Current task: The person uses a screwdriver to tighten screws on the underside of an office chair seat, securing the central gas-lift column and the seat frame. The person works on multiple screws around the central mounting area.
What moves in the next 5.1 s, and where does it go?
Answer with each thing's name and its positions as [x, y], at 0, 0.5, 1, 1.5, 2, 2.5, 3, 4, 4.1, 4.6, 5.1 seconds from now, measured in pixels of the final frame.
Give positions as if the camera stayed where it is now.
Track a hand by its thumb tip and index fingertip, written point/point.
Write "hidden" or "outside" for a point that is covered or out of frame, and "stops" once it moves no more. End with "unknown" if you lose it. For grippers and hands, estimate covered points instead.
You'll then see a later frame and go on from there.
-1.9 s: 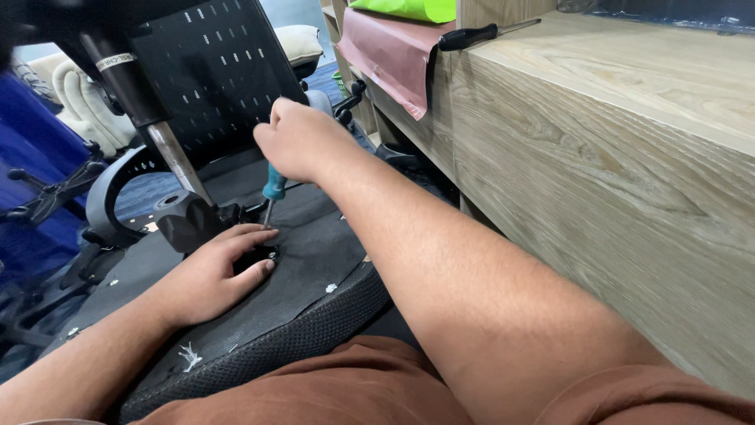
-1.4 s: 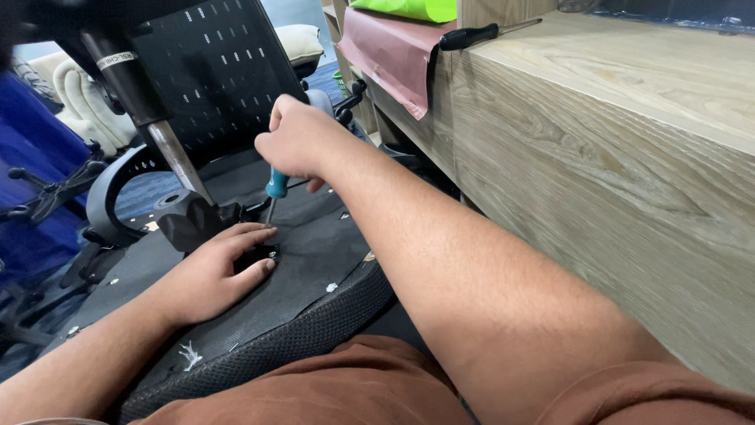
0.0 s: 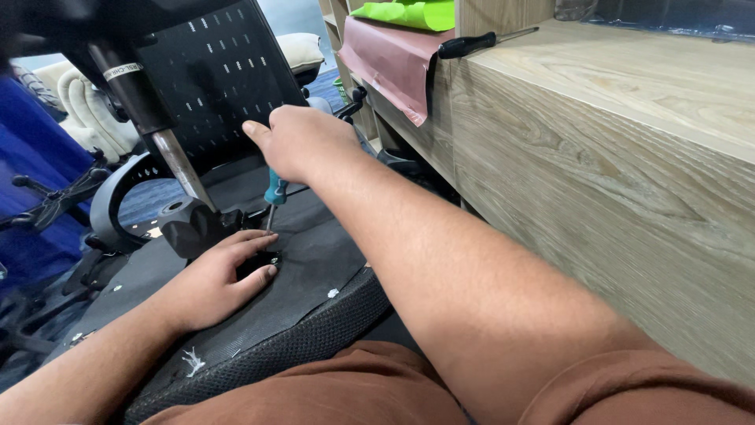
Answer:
right hand: [250, 128]/[270, 130] [261, 140]/[270, 138] [260, 145]/[272, 141] [260, 131]/[281, 137] [250, 130]/[274, 137] [258, 142]/[271, 137] [260, 141]/[274, 137] [253, 140]/[277, 143] [259, 147]/[277, 139] [258, 147]/[279, 132] [253, 137]/[273, 130]

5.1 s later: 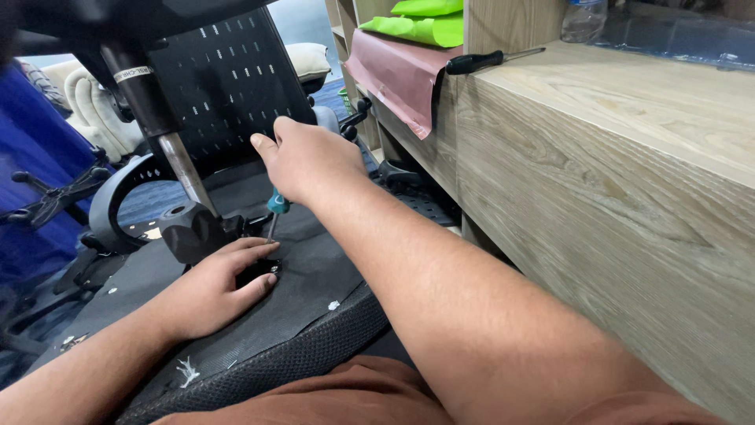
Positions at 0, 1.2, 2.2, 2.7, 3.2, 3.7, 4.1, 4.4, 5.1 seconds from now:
teal and gray screwdriver: [278, 199] [277, 198] [278, 198] [285, 198] [266, 198] [159, 198] [92, 222] [59, 239] [90, 247]
left hand: [272, 280]/[276, 247] [272, 279]/[280, 245] [270, 280]/[277, 247] [269, 281]/[278, 246] [262, 268]/[265, 238] [181, 209]/[188, 205] [66, 195]/[104, 217] [43, 209]/[64, 233] [103, 232]/[106, 249]
right hand: [260, 142]/[280, 136] [258, 149]/[282, 144] [268, 148]/[283, 148] [272, 140]/[296, 143] [256, 157]/[272, 130] [109, 192]/[114, 125] [206, 242]/[228, 215] [231, 282]/[232, 256] [231, 288]/[234, 254]

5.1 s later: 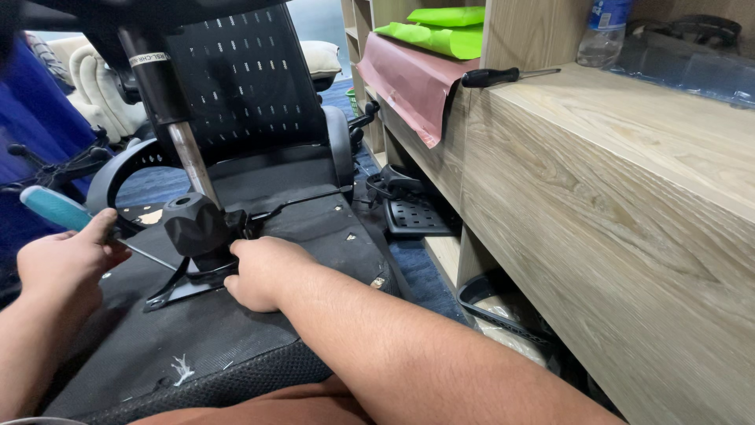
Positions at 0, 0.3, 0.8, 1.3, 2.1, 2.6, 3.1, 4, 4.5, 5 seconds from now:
teal and gray screwdriver: [94, 227] [93, 231] [88, 242] [88, 243] [81, 251] [85, 252] [81, 258] [87, 250] stops
left hand: [109, 213]/[110, 230] [115, 227]/[32, 202] [31, 220]/[51, 223] [23, 220]/[66, 236] [30, 241]/[67, 226] [44, 250]/[51, 232] [8, 213]/[59, 228] [60, 237]/[49, 257] [49, 242]/[43, 238] [6, 219]/[35, 228]

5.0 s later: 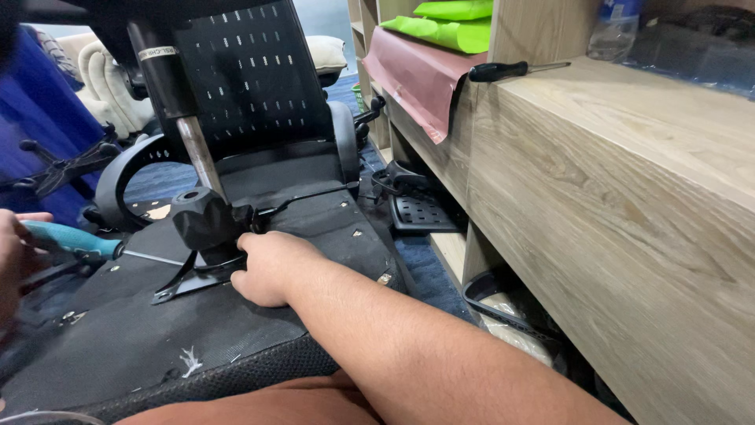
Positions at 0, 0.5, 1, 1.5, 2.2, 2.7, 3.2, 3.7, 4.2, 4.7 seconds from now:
teal and gray screwdriver: [97, 246] [99, 235] [98, 234] [104, 232] [112, 216] [112, 226] [110, 228] [111, 225] stops
left hand: [16, 216]/[44, 225] [51, 201]/[61, 214] [58, 190]/[65, 210] [75, 201]/[74, 205] [80, 170]/[83, 185] [89, 190]/[71, 207] [90, 188]/[77, 207] [81, 189]/[82, 199] [76, 186]/[86, 186] [72, 189]/[81, 191]

